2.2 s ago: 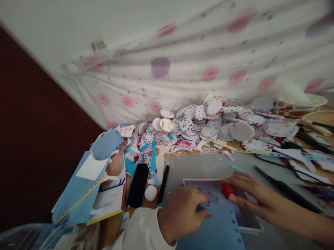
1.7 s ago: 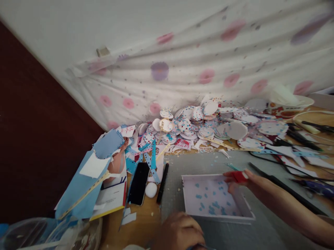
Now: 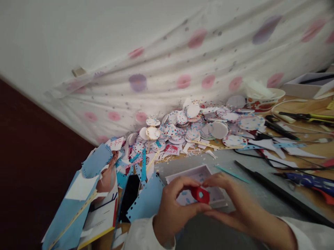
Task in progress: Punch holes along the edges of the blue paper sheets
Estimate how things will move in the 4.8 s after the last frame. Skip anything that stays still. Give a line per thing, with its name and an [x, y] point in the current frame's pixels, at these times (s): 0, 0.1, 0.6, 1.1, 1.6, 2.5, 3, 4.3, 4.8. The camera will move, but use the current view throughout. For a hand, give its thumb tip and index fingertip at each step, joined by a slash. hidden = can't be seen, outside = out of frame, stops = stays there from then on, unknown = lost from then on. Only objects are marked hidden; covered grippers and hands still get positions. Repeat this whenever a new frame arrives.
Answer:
small red hole punch: [201, 194] [190, 188] [181, 181] [182, 184] [183, 185] [183, 186] [183, 186] [182, 181] [181, 181]
teal tweezers: [232, 174] [230, 173] [224, 171] [212, 183] [200, 189] [199, 191] [199, 190] [216, 186] [226, 178]
left hand: [215, 210]/[200, 188] [202, 199]/[189, 183] [186, 186]/[182, 176] [187, 192]/[185, 178] [190, 196]/[186, 179] [191, 192]/[187, 180] [191, 192]/[186, 180] [186, 186]/[185, 176] [187, 187]/[185, 177]
right hand: [208, 204]/[205, 187] [220, 182]/[213, 174] [224, 174]/[222, 173] [203, 183]/[198, 177] [202, 188]/[195, 184] [204, 190]/[195, 187] [205, 190]/[195, 186] [208, 185]/[207, 186] [211, 171]/[215, 177]

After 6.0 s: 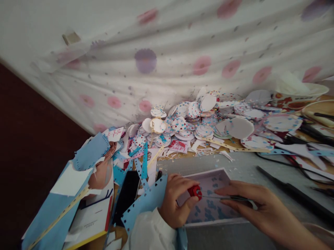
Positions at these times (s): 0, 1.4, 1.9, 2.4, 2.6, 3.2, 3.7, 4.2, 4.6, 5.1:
blue paper sheet with punched edges: [151, 206] [151, 206] [151, 206] [151, 206] [151, 206] [151, 206] [166, 224] [195, 232] [225, 241] [229, 249]
small red hole punch: [195, 192] [196, 193] [194, 186] [200, 229] outside outside outside [175, 230] [172, 198] [169, 202]
shallow white box tray: [210, 199] [210, 199] [210, 199] [210, 199] [210, 199] [206, 175] [202, 170] stops
teal tweezers: [229, 199] [228, 198] [242, 187] [241, 162] [236, 167] [236, 171] [236, 174] stops
left hand: [201, 200]/[203, 185] [204, 201]/[204, 187] [203, 193]/[200, 185] [204, 244]/[198, 224] outside outside unknown
right hand: [223, 200]/[215, 196] [223, 199]/[217, 200] [234, 188]/[239, 192] [252, 170]/[246, 166] [239, 174]/[233, 171] [220, 197]/[214, 186] [186, 212]/[188, 209] unknown

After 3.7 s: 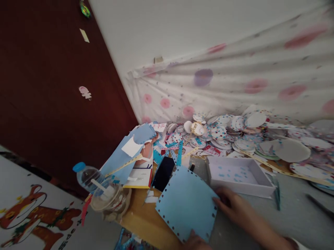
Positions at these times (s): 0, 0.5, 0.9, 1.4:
blue paper sheet with punched edges: [188, 206] [217, 222] [250, 241] [253, 248]
small red hole punch: [206, 216] [204, 203] [203, 183] [199, 185]

